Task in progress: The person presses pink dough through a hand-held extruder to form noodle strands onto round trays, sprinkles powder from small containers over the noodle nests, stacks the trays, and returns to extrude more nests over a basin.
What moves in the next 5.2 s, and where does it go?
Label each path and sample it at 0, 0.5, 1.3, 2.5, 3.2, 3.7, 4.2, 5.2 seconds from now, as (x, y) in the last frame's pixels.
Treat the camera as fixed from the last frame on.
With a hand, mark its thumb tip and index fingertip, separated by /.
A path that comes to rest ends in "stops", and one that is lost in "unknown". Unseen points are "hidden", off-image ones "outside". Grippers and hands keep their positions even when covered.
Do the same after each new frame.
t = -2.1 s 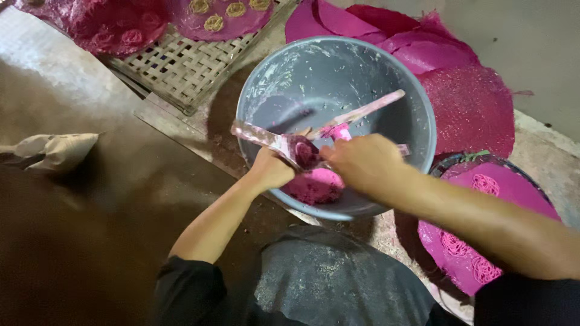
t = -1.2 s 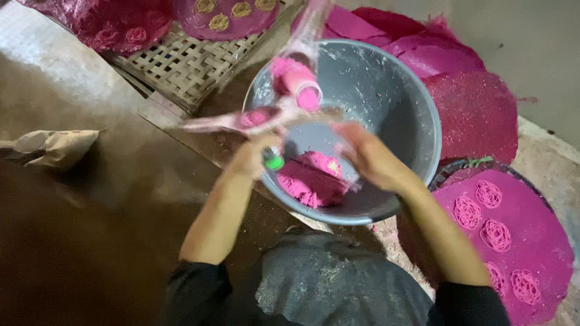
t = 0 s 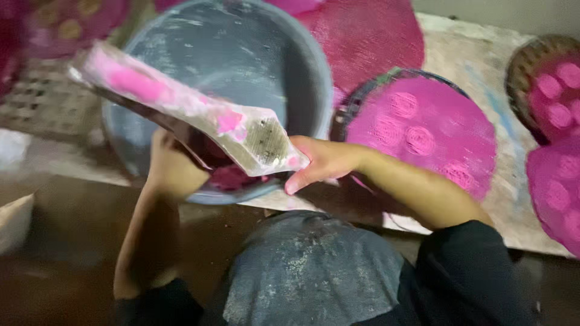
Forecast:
wooden hand-held dough press: (217, 131) outside (476, 182) (443, 168) (443, 165) (461, 166) (445, 148) (446, 137)
dark-rimmed tray with raw pink noodle nests: (419, 140) (387, 141) (405, 158) stops
left hand: (228, 140)/(216, 106) (351, 203)/(328, 173) (416, 121)/(457, 109) (395, 123)/(411, 127) (389, 136)/(402, 147) (419, 151)/(423, 135) (401, 106)/(414, 113) (404, 108)/(418, 121)
right hand: (292, 193)/(262, 166) outside/(526, 170) (527, 229)/(476, 206) (485, 190)/(473, 212) (496, 188)/(469, 196) (515, 192)/(477, 207) (486, 168)/(471, 187) (485, 156)/(470, 168)

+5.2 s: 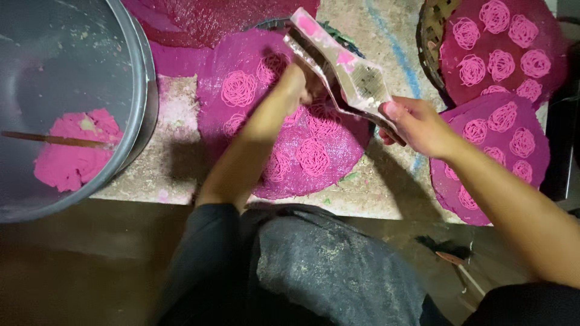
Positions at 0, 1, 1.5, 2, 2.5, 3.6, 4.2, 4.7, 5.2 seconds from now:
wooden hand-held dough press: (349, 80) (362, 69) (365, 65) (365, 47) (372, 121) (370, 92) (400, 72) (436, 135) (442, 132)
left hand: (306, 41)/(331, 61) (290, 2)/(309, 26) (298, 3)/(316, 23) (322, 32)/(344, 56) (298, 47)/(330, 48) (301, 32)/(321, 48) (327, 94)/(330, 77) (340, 138)/(340, 129) (307, 103)/(306, 102)
right hand: (389, 103)/(380, 119) (393, 87)/(390, 113) (401, 80)/(404, 106) (400, 68)/(396, 88) (414, 125)/(396, 152) (404, 106)/(407, 118) (416, 100)/(403, 113) (429, 171)/(410, 162) (430, 168)/(410, 159)

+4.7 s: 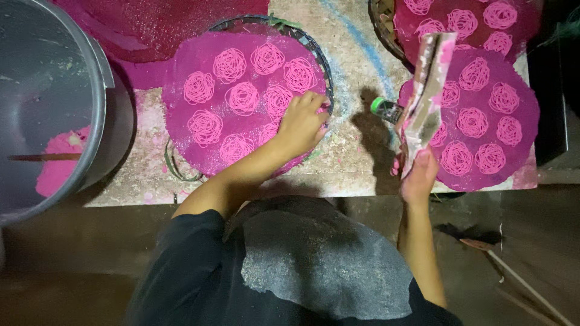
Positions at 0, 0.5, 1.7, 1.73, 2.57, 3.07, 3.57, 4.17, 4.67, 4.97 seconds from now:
wooden hand-held dough press: (421, 109) (428, 105) (363, 66) stops
left hand: (325, 131)/(324, 122) (286, 101)/(285, 99) (291, 183)/(286, 164) (295, 186)/(290, 167) (342, 179)/(335, 164) (396, 170)/(391, 158) (411, 167)/(407, 153) (504, 136)/(506, 120) (513, 136)/(513, 122) (525, 128)/(525, 115)
right hand: (427, 151)/(407, 146) (429, 149)/(407, 143) (382, 187)/(389, 179) (383, 194)/(390, 188) outside outside outside outside outside outside

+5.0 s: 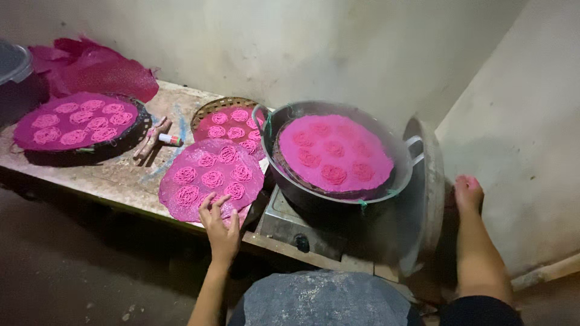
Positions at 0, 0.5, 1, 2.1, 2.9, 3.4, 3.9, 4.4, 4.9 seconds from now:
pink mesh sheet with steamed noodle nests: (334, 151) (334, 151) (334, 151) (339, 165) (201, 57) outside outside outside outside
round woven bamboo tray: (317, 188) (317, 188) (317, 188) (312, 198) (175, 118) (7, 116) outside outside outside
green string sling: (266, 122) (266, 122) (266, 122) (284, 112) (138, 7) outside outside outside outside
left hand: (235, 211)/(228, 197) (252, 208)/(248, 193) (261, 141)/(275, 141) (326, 72)/(335, 77) outside unknown
right hand: (456, 165)/(457, 167) (502, 168)/(500, 164) (393, 246)/(418, 236) (462, 152)/(464, 138) unknown

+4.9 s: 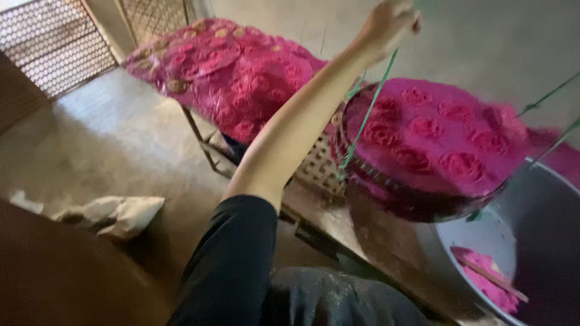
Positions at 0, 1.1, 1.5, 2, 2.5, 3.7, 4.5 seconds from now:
pink mesh sheet with steamed noodle nests: (433, 136) (343, 195) (343, 195) (343, 192) (340, 185) (209, 97) (209, 97)
round woven bamboo tray: (417, 190) (295, 221) (295, 221) (295, 221) (295, 221) (321, 186) (437, 183)
green string sling: (370, 109) (246, 98) (225, 113) stops
right hand: (537, 95)/(538, 81) outside (401, 235)/(405, 239) (394, 217)/(402, 222) (396, 213)/(401, 218) (353, 234)/(369, 240) (506, 272)/(535, 282)

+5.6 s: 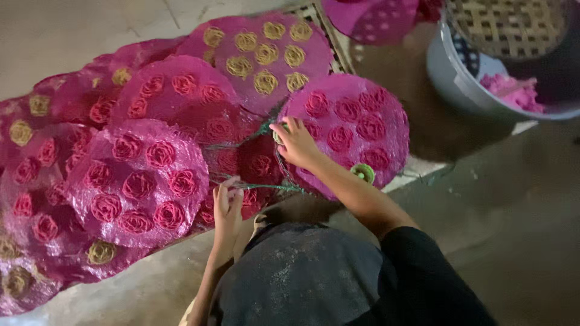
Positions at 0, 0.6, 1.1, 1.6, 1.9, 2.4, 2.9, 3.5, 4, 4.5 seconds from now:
pink mesh sheet with steamed noodle nests: (343, 136) (343, 136) (343, 136) (333, 132) (337, 130) (224, 88) (173, 127) stops
round woven bamboo tray: hidden hidden hidden hidden hidden (333, 135) (339, 125) (359, 96) (503, 2) (500, 4)
small pale green cup: (280, 132) (362, 179) (386, 158) hidden hidden hidden hidden hidden (424, 110) (424, 110)
small blue cup: hidden (359, 181) (381, 158) hidden hidden hidden hidden hidden hidden hidden
small green cup: (362, 173) (356, 184) (374, 158) hidden hidden hidden hidden hidden hidden hidden
left hand: (241, 191)/(238, 179) (281, 161)/(272, 145) (278, 157)/(267, 141) (269, 141)/(262, 136) (272, 128)/(267, 126) unknown
right hand: (279, 146)/(270, 124) (351, 187)/(362, 163) (375, 169)/(390, 142) (400, 108)/(418, 93) (388, 116)/(395, 114) (300, 82)/(300, 77) (395, 134)/(401, 136) (442, 101)/(438, 99) (542, 26)/(539, 32) (369, 131)/(381, 106)

